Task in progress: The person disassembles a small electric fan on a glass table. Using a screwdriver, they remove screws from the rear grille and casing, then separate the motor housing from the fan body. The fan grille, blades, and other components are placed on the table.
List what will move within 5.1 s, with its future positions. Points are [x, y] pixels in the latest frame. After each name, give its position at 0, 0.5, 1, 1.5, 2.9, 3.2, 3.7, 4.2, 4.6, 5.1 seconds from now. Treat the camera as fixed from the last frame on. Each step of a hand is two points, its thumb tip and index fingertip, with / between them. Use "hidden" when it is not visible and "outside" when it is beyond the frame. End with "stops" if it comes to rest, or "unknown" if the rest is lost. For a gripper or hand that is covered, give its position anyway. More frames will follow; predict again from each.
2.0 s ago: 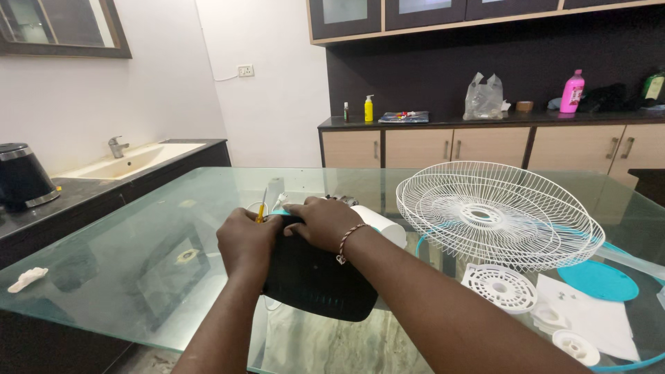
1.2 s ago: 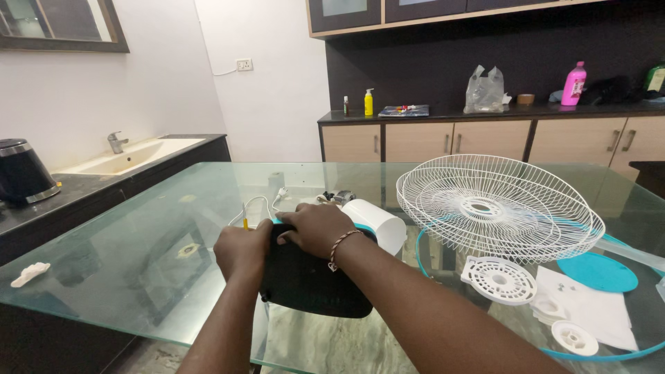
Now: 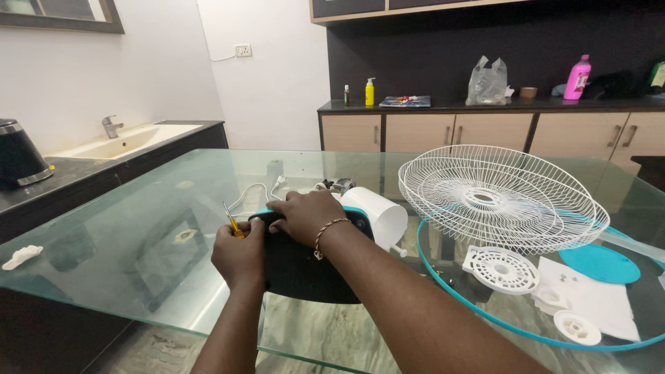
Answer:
left hand: [257, 219]/[247, 229] [255, 216]/[255, 231] [252, 221]/[253, 226] [250, 220]/[256, 233] [256, 214]/[251, 230] [248, 211]/[261, 229] [244, 214]/[242, 225] [257, 214]/[249, 220] [255, 213]/[252, 225] [253, 211]/[256, 222]
right hand: [272, 228]/[271, 207] [273, 229]/[272, 208] [273, 227]/[271, 208] [273, 228]/[272, 207] [290, 228]/[260, 206] stops

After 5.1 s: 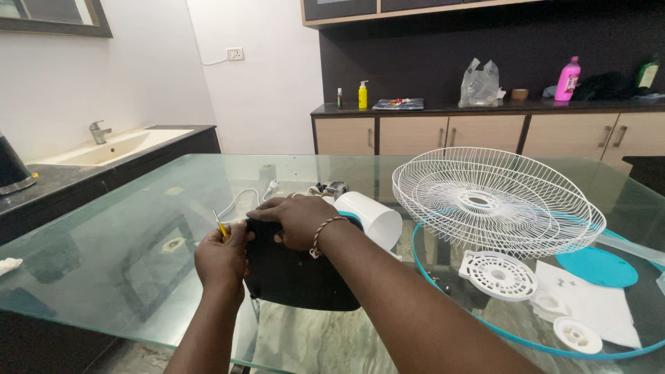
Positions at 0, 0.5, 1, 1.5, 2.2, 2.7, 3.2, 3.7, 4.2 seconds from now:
yellow-handled screwdriver: [223, 231] [234, 231] [234, 230] [238, 246] [259, 248] [321, 236] [372, 230] [400, 270] [405, 286]
small metal screw: hidden hidden hidden hidden hidden hidden [400, 230] [423, 263] hidden
left hand: [243, 219]/[247, 231] [251, 229]/[235, 228] [247, 223]/[239, 238] [254, 234]/[252, 245] [272, 244]/[277, 243] [342, 228]/[344, 228] [396, 233]/[399, 238] [423, 268]/[418, 257] [425, 288]/[423, 285]
right hand: [278, 239]/[247, 216] [278, 240]/[247, 217] [279, 241]/[247, 218] [280, 239]/[249, 215] [276, 246]/[266, 238] [348, 225]/[340, 217] [399, 230]/[393, 216] [424, 261]/[422, 246] [450, 277]/[447, 266]

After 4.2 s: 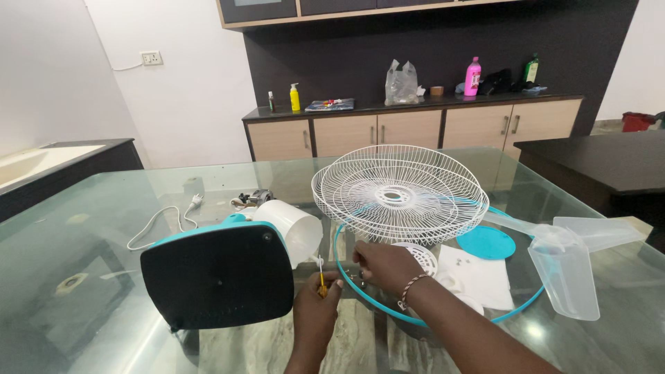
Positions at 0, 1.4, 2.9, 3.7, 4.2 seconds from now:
fan body with black and teal base: [219, 273] [212, 274] [233, 251] [245, 184] [254, 183]
yellow-handled screwdriver: [322, 284] [155, 319] [172, 296] [194, 210] [208, 208]
left hand: [340, 282]/[340, 280] [156, 337]/[141, 318] [167, 291]/[191, 283] [187, 202]/[206, 194] [201, 199]/[217, 194]
right hand: [365, 268]/[362, 259] [272, 291]/[296, 254] [286, 249]/[293, 247] [286, 200]/[312, 188] [248, 232]/[230, 195]

